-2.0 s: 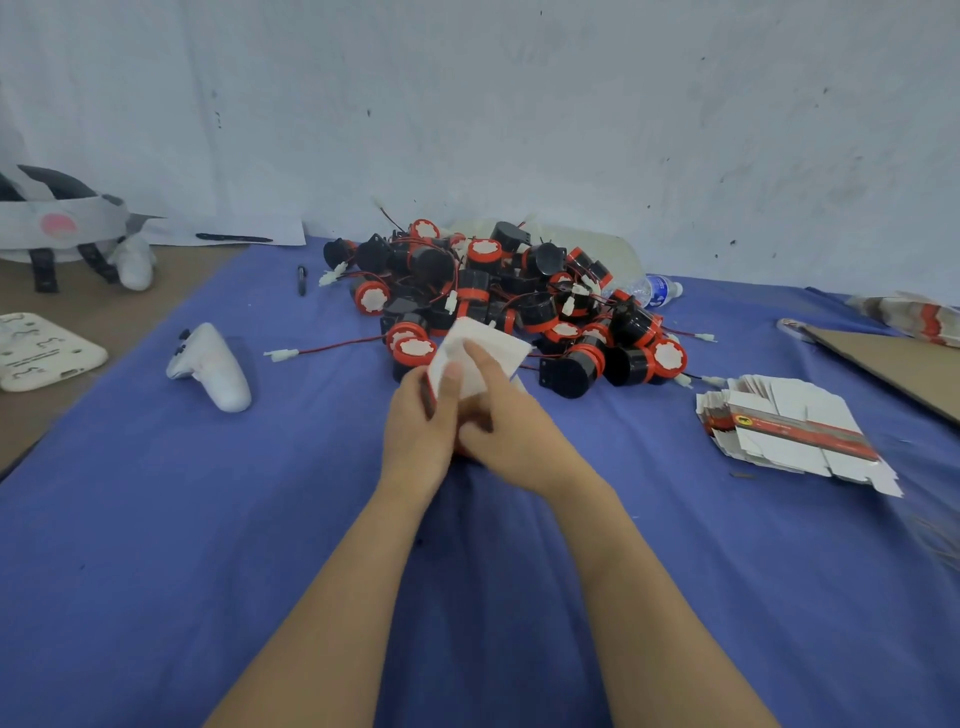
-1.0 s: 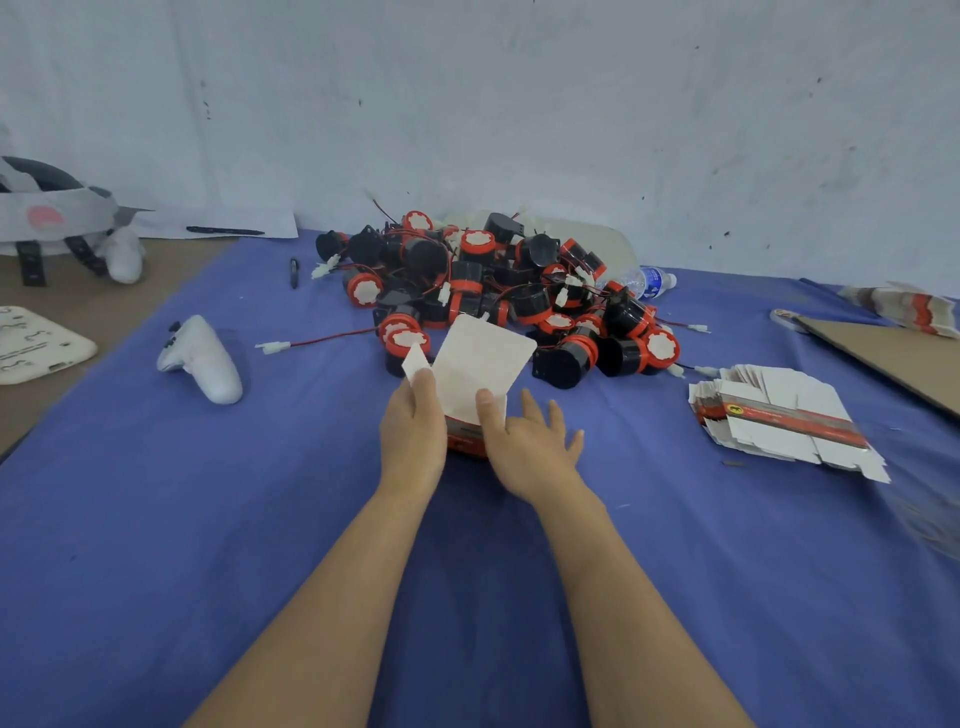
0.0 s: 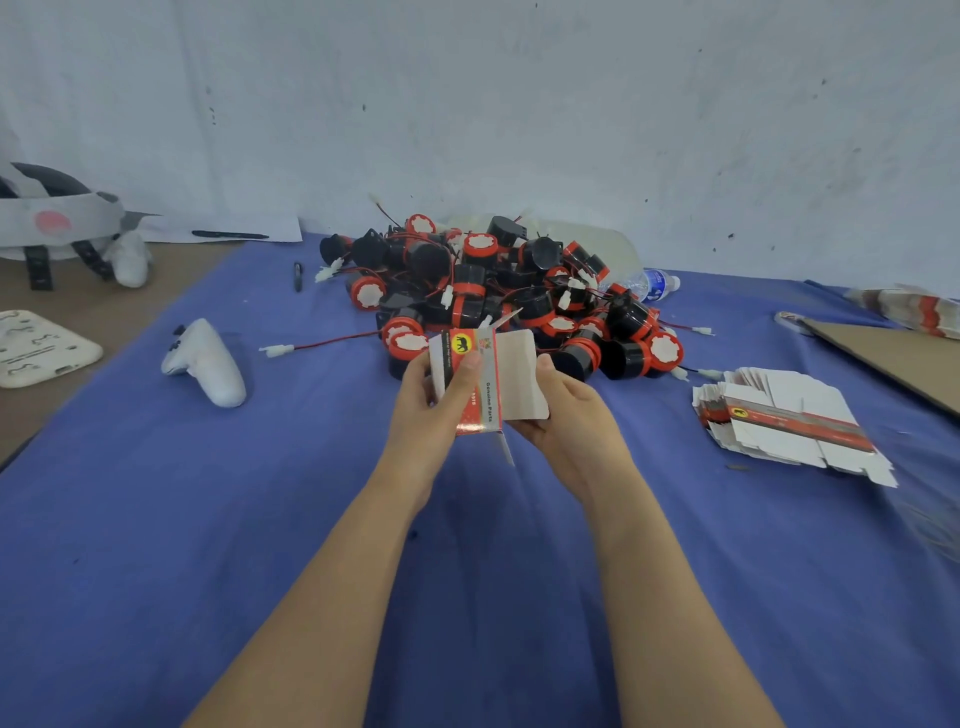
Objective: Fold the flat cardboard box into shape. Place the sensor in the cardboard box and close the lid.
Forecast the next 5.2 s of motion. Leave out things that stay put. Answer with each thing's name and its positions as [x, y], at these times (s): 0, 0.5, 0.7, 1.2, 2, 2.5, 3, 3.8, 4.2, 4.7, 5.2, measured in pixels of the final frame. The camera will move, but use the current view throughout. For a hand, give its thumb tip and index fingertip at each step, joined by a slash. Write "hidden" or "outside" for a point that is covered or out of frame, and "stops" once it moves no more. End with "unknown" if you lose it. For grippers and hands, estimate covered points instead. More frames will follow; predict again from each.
small red and white cardboard box: [480, 383] [491, 388] [484, 375] [477, 395] [464, 393] [467, 404] [473, 406] [502, 416] [500, 417] [497, 416] [491, 415]
black and red round sensor with wire: [574, 357] [574, 357] [574, 357] [574, 357] [597, 310] [473, 383] [471, 406] [488, 411] stops
left hand: [478, 356]/[469, 345] [458, 353]/[511, 359] [433, 344]/[466, 332] [487, 396]/[442, 363] [495, 408]/[435, 393] [491, 432]/[465, 394] [503, 432]/[472, 383] [494, 405]/[472, 387] [490, 405]/[475, 389] [473, 393]/[467, 387] [474, 394]/[464, 382]
right hand: [532, 360]/[502, 372] [519, 381]/[509, 399] [539, 363]/[514, 390] [567, 363]/[601, 343] [579, 312]/[629, 288] [472, 377]/[485, 346] [474, 396]/[486, 403] [616, 326]/[624, 346] [563, 358]/[545, 368] [541, 384]/[544, 387] [511, 381]/[510, 370]

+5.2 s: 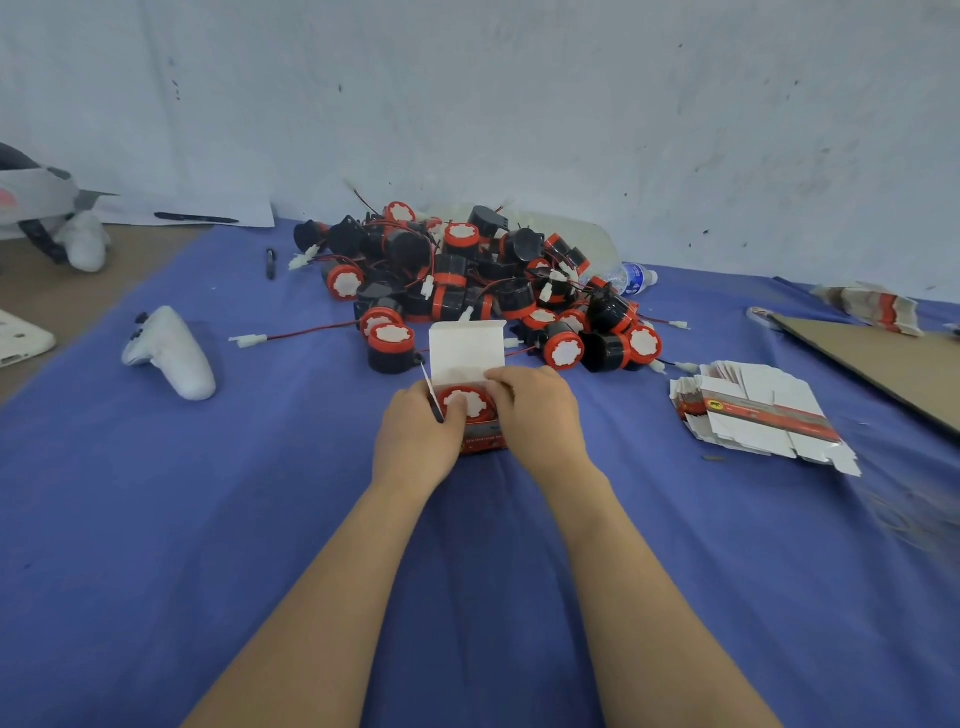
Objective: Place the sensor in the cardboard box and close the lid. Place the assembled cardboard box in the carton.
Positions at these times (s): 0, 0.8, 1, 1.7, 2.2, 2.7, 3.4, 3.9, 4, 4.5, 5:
small red and white cardboard box: [473, 408] [478, 407] [480, 406] [482, 415] [483, 414] [478, 407] outside hidden hidden hidden hidden
small red and white cardboard box: [768, 414] [768, 414] [768, 414] [768, 414] [768, 414] [768, 414] [768, 414] [768, 414] [768, 414] [766, 409] [713, 346]
left hand: [456, 386]/[446, 374] [463, 391]/[443, 369] [468, 392]/[437, 365] [430, 390]/[464, 389] [465, 402]/[479, 379] [459, 394]/[449, 382] outside unknown
right hand: [493, 374]/[492, 362] [492, 388]/[522, 393] [499, 386]/[521, 384] [503, 405]/[488, 353] [504, 396]/[491, 376] [504, 391]/[494, 391] outside unknown

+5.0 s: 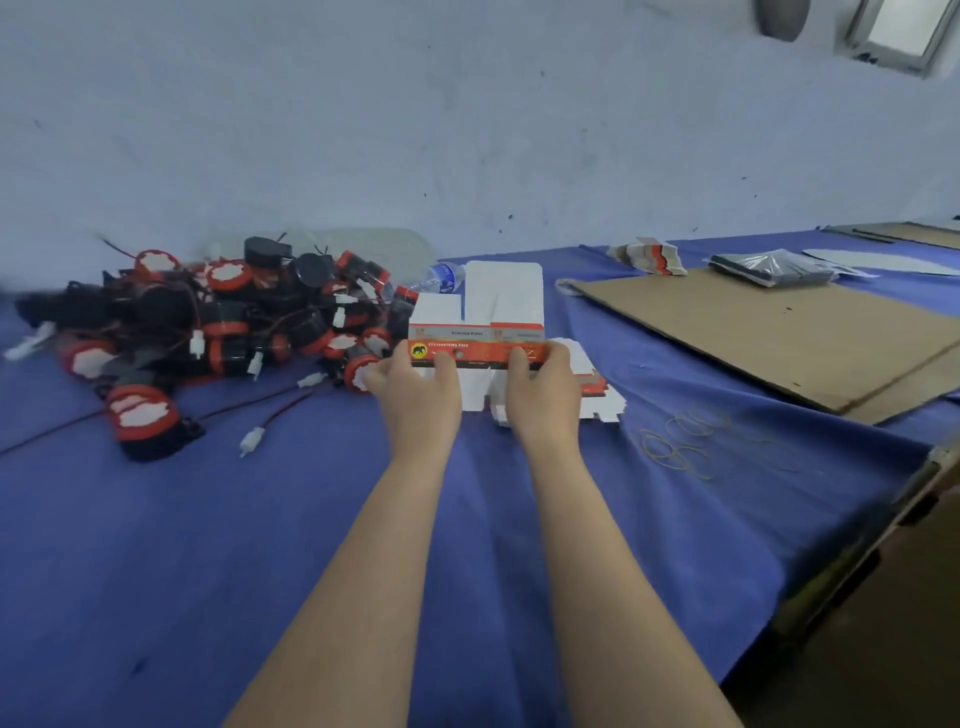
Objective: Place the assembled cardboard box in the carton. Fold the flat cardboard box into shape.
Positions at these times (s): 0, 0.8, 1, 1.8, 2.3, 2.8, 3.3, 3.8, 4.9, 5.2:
small red and white cardboard box: [477, 342] [272, 441] [272, 448] [224, 441] [287, 435] [272, 439] [241, 448] [276, 445] [259, 445] [227, 432]
left hand: [439, 351]/[430, 335] [278, 458]/[215, 384] [257, 454]/[221, 386] [229, 435]/[168, 402] [277, 461]/[232, 404] [263, 456]/[222, 409] [189, 422]/[206, 432] [231, 438]/[232, 415] [213, 460]/[201, 421] [155, 420]/[164, 409]
right hand: [520, 345]/[527, 352] [308, 403]/[283, 422] [297, 403]/[265, 444] [249, 475]/[220, 422] [308, 428]/[316, 403] [308, 423]/[294, 400] [268, 431]/[260, 413] [303, 420]/[298, 412] [270, 431]/[290, 404] [277, 396]/[265, 413]

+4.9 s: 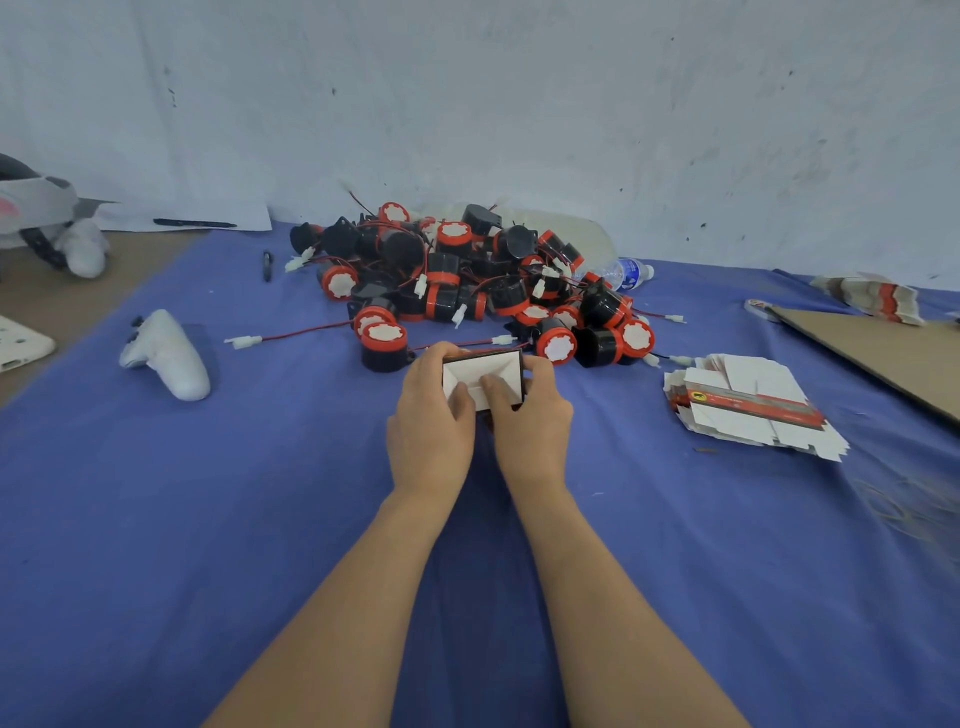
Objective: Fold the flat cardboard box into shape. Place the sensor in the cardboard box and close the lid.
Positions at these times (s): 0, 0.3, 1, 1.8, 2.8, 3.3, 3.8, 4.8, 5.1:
small red and white cardboard box: [483, 380] [468, 360] [451, 385] [335, 336] [455, 368] [465, 380] [481, 404] [474, 399] [473, 401]
black and red round sensor with wire: [384, 345] [384, 345] [384, 345] [431, 308] [458, 367] [445, 385] [458, 397] stops
left hand: [453, 380]/[453, 345] [430, 333]/[436, 327] [395, 343]/[414, 355] [288, 355]/[298, 362] [430, 365]/[423, 347] [452, 376]/[444, 367] [432, 384]/[437, 363] [450, 386]/[408, 353] [452, 385]/[406, 349]
right hand: [496, 370]/[513, 352] [517, 340]/[498, 353] [488, 360]/[492, 374] [416, 317]/[442, 311] [451, 366]/[478, 369] [476, 376]/[474, 413] [551, 393]/[543, 391] [530, 362]/[513, 363] [511, 337]/[494, 351]

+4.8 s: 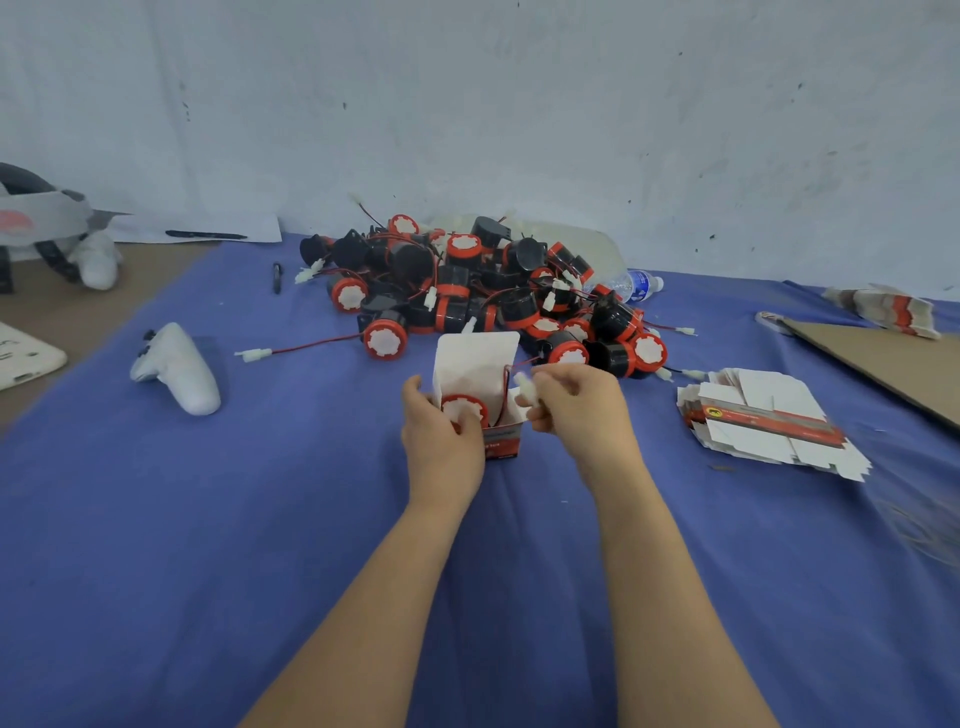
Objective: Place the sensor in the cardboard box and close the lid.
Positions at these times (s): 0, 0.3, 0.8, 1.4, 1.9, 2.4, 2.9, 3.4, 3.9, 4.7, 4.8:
small red and white cardboard box: [486, 414] [485, 417] [488, 416] [482, 412] [478, 412] [479, 413] [475, 409] [472, 410] [467, 401] [477, 427] [479, 427]
left hand: [461, 401]/[419, 368] [463, 400]/[417, 364] [466, 400]/[416, 362] [461, 404]/[421, 366] [462, 406]/[420, 366] [461, 407]/[435, 383] [489, 401]/[417, 363] [489, 401]/[413, 371] [486, 402]/[425, 383] [429, 414]/[465, 405] [439, 399]/[477, 406]
right hand: [543, 378]/[526, 379] [525, 353]/[507, 367] [531, 351]/[520, 374] [521, 382]/[501, 378] [484, 392]/[498, 404] [509, 383]/[509, 356] [510, 383]/[505, 382] [493, 392]/[501, 391] [492, 390]/[484, 404] [481, 439]/[472, 393] [486, 437]/[477, 390]

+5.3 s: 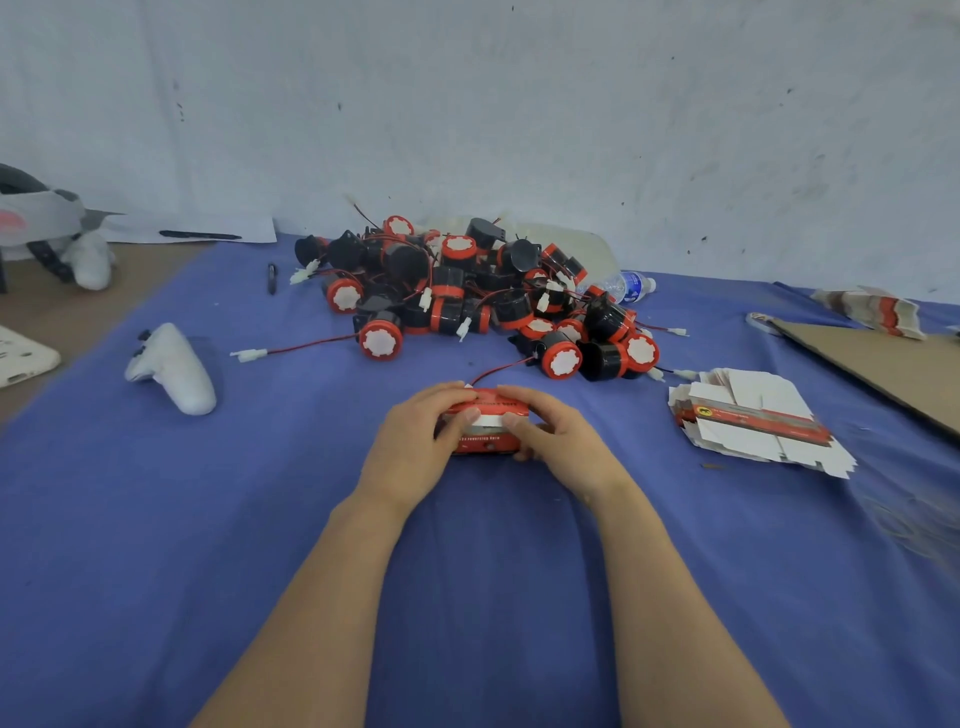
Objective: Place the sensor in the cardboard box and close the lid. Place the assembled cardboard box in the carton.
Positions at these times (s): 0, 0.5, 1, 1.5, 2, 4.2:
small red and white cardboard box: [762, 420] [762, 420] [762, 420] [762, 420] [762, 420] [809, 417]
left hand: [472, 405]/[474, 383] [473, 404]/[475, 378] [461, 403]/[442, 380] [472, 399]/[463, 373] [476, 395]/[467, 374] [776, 377]/[759, 363]
right hand: [502, 413]/[494, 389] [507, 390]/[502, 377] [519, 401]/[517, 390] [514, 422]/[505, 388] [521, 405]/[512, 389] [844, 428]/[836, 413]

